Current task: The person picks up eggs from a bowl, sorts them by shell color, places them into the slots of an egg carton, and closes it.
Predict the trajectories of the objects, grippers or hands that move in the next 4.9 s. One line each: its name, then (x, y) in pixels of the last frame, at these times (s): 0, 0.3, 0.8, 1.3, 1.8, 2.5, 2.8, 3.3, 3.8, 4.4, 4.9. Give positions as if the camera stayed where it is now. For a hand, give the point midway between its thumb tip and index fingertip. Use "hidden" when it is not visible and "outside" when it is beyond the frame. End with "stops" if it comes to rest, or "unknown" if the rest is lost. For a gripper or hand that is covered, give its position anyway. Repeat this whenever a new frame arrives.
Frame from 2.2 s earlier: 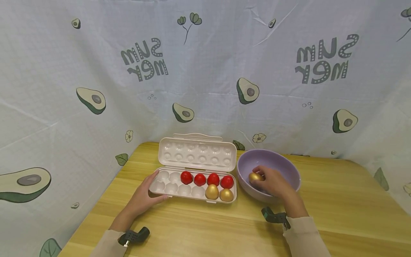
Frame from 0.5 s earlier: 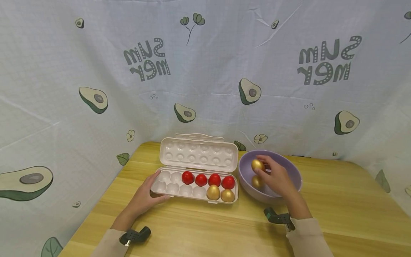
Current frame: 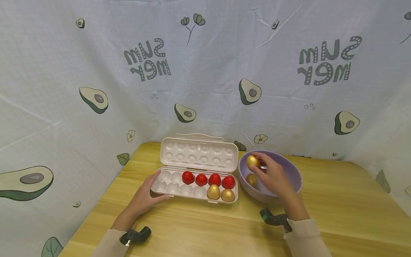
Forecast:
golden egg: (253, 162) (249, 162) (238, 165) (224, 172) (212, 178) (207, 182) (205, 186) (200, 191) stops
right hand: (259, 162) (254, 161) (244, 164) (229, 172) (217, 178) (213, 183) (210, 186) (211, 188) (216, 183) (246, 162) (255, 161)

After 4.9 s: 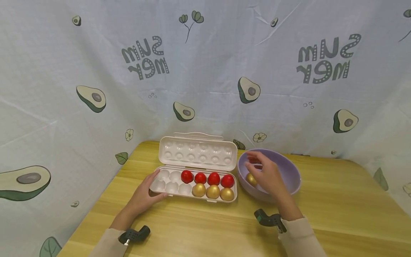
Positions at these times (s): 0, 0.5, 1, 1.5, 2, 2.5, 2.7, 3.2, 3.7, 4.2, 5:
golden egg: (252, 179) (252, 179) (254, 181) (257, 182) (259, 184) (255, 182) (254, 183) (255, 182) (255, 182) (254, 181) (251, 176)
right hand: (255, 159) (258, 163) (264, 168) (265, 170) (269, 172) (265, 177) (263, 178) (262, 182) (261, 181) (261, 178) (259, 173)

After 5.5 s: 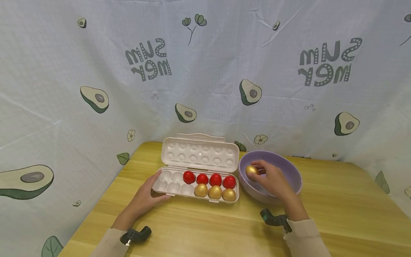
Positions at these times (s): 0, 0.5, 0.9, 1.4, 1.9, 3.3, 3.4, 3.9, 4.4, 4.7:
golden egg: (252, 171) (249, 167) (242, 167) (237, 166) (230, 169) (214, 176) (213, 176) (205, 177) (192, 178) (191, 181)
right hand: (258, 171) (255, 167) (248, 166) (243, 165) (236, 168) (219, 175) (218, 175) (210, 176) (197, 178) (195, 181)

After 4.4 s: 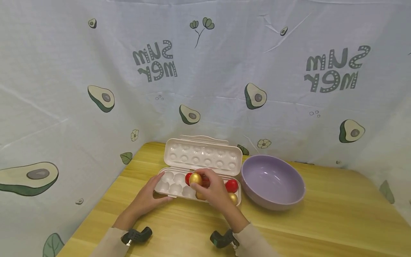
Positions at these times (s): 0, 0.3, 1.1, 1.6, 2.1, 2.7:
golden egg: (195, 180) (194, 183) (190, 189) stops
right hand: (200, 180) (198, 183) (194, 190) stops

